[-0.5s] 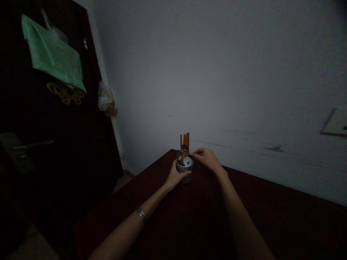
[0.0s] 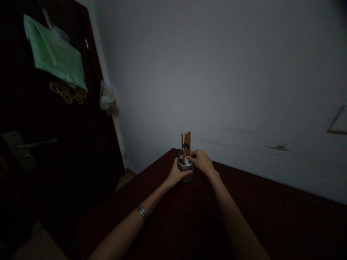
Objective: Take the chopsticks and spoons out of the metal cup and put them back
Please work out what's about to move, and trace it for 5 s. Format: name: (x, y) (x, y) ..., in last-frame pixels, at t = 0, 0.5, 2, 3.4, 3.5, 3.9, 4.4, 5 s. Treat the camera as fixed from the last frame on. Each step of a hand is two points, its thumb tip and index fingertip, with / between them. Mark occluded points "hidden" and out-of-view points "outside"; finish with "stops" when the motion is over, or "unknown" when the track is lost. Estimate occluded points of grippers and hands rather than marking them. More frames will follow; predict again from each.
white ceramic spoon: (188, 162) (187, 161) (190, 170) (186, 196) stops
left hand: (192, 172)/(184, 157) (179, 157)/(170, 145) (161, 138)/(167, 142) unknown
right hand: (188, 157)/(189, 158) (188, 156)/(189, 158) (199, 158)/(197, 161) (193, 187)/(193, 189) (192, 186)/(193, 188) (196, 183)/(196, 185) (197, 185)/(196, 185) (198, 186)/(196, 186)

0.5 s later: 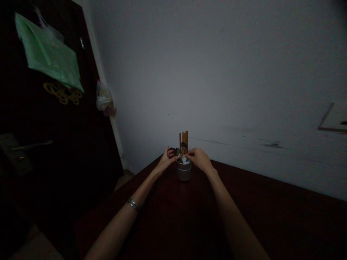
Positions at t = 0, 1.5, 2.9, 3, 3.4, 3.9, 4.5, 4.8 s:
white ceramic spoon: (185, 160) (189, 169) (185, 194) stops
left hand: (177, 156)/(168, 145) (159, 138)/(165, 142) unknown
right hand: (186, 156)/(187, 157) (196, 157)/(195, 160) (191, 185)/(192, 187) (191, 185)/(192, 187) (194, 182)/(194, 184) (195, 183)/(195, 184) stops

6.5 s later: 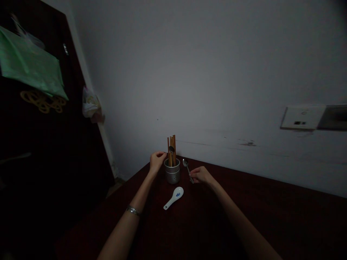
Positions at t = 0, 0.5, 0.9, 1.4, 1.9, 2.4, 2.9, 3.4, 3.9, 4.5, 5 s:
long metal spoon: (172, 155) (171, 156) (171, 156) (171, 156) (171, 156) (172, 156) (171, 151) (144, 134) (150, 158) (155, 180) (155, 180)
left hand: (166, 153)/(166, 155) (171, 157)/(170, 158) (171, 156)/(171, 158) (171, 156)/(170, 158) (172, 157)/(171, 158) (173, 156)/(172, 157) (172, 149)/(171, 150) (143, 128)/(144, 130) unknown
right hand: (190, 175)/(190, 176) (187, 178)/(188, 180) (189, 178)/(189, 179) (191, 179)/(191, 178) (184, 166)/(184, 159) (179, 171)/(176, 164) (178, 172)/(176, 165) (180, 172)/(176, 164) (190, 161)/(187, 156) (193, 160)/(190, 155) (191, 164)/(188, 160)

